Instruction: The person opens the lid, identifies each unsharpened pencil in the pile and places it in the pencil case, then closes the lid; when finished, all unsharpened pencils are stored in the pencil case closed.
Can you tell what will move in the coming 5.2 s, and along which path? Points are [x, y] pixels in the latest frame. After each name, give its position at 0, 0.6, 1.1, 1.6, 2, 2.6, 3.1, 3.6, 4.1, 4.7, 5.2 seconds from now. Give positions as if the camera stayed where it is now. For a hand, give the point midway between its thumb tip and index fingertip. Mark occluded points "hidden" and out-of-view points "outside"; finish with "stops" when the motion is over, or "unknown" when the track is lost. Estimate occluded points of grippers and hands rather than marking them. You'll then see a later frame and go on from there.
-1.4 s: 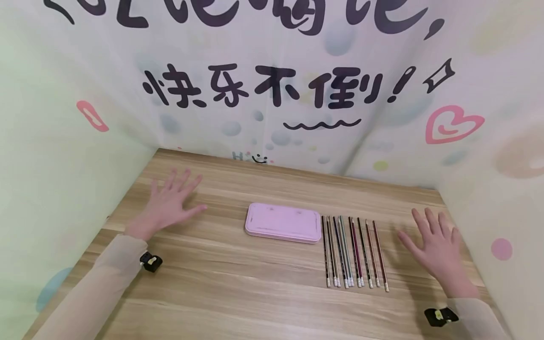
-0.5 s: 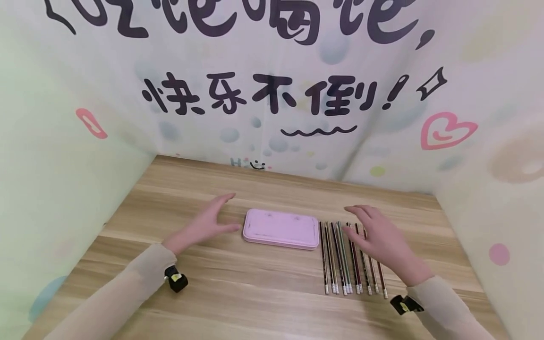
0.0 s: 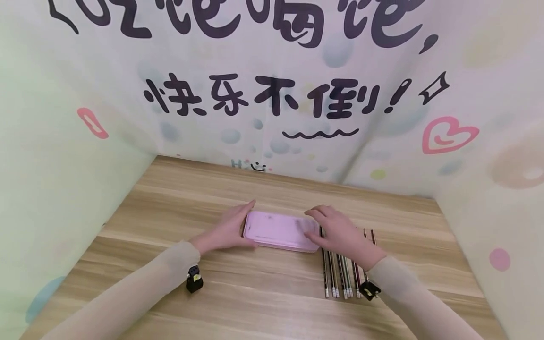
right hand: [304, 224] [285, 234] [283, 236] [283, 237] [279, 238] [278, 236] [280, 239] [280, 239] [283, 236] [286, 224] [294, 203]

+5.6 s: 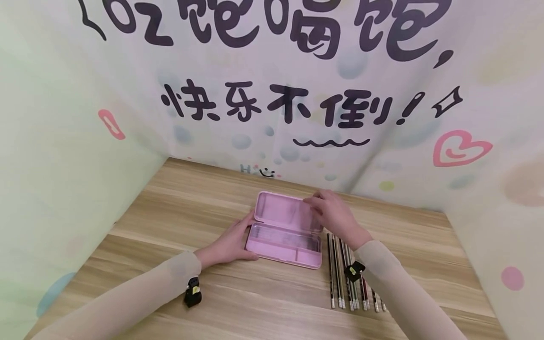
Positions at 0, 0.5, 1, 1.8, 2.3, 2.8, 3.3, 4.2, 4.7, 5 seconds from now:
right hand: [307, 206] [307, 207] [305, 210] [312, 209] [329, 231] [330, 262] [328, 267] [330, 274] [329, 273] [333, 269]

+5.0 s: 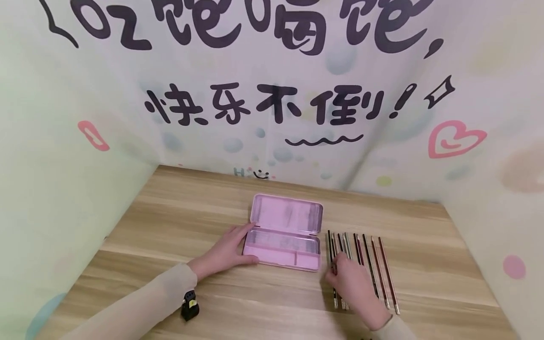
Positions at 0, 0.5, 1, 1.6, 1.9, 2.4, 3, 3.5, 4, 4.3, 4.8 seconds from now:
black unsharpened pencil: [332, 267] [328, 246] [309, 237] [287, 234] [284, 236] stops
right hand: [332, 270] [328, 251] [311, 241] [292, 236] [289, 237] [289, 235] [302, 239] [330, 258] [336, 266] stops

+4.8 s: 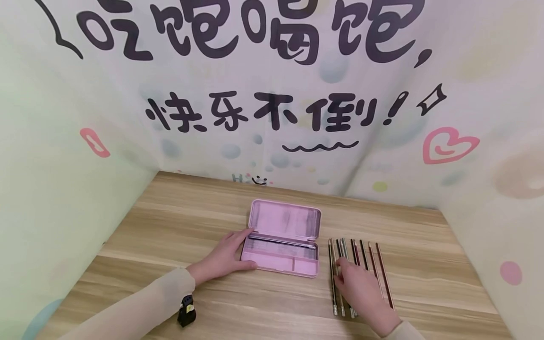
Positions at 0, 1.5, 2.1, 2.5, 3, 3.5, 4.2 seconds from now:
yellow unsharpened pencil: [339, 277] [340, 248] [329, 228] [319, 227] [293, 236] [283, 243] [282, 244]
right hand: [335, 271] [341, 256] [331, 233] [315, 230] [299, 239] [287, 244] [284, 244]

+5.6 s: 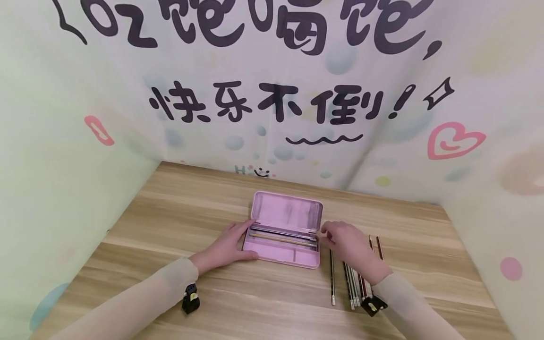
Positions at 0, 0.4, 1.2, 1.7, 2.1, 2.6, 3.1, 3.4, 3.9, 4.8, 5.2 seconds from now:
dark blue unsharpened pencil: [347, 272] [347, 272] [347, 272] [342, 270] [342, 269] [339, 268] [339, 267] [341, 266] [341, 263] [328, 231] [315, 226]
right hand: [321, 238] [339, 249] [340, 259] [338, 259] [338, 260] [337, 263] [338, 262] [340, 263] [340, 263] [329, 235] [314, 228]

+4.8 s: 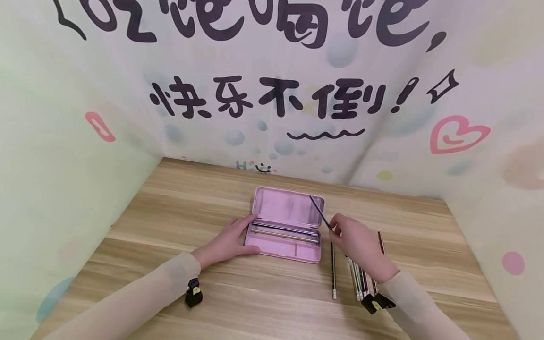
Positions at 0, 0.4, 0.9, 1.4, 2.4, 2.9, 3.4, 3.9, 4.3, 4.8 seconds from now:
dark blue unsharpened pencil: [329, 227] [316, 221] [294, 225] [285, 228] stops
right hand: [330, 231] [315, 223] [297, 226] [288, 231] [288, 231] [302, 235] [331, 242] [350, 255] stops

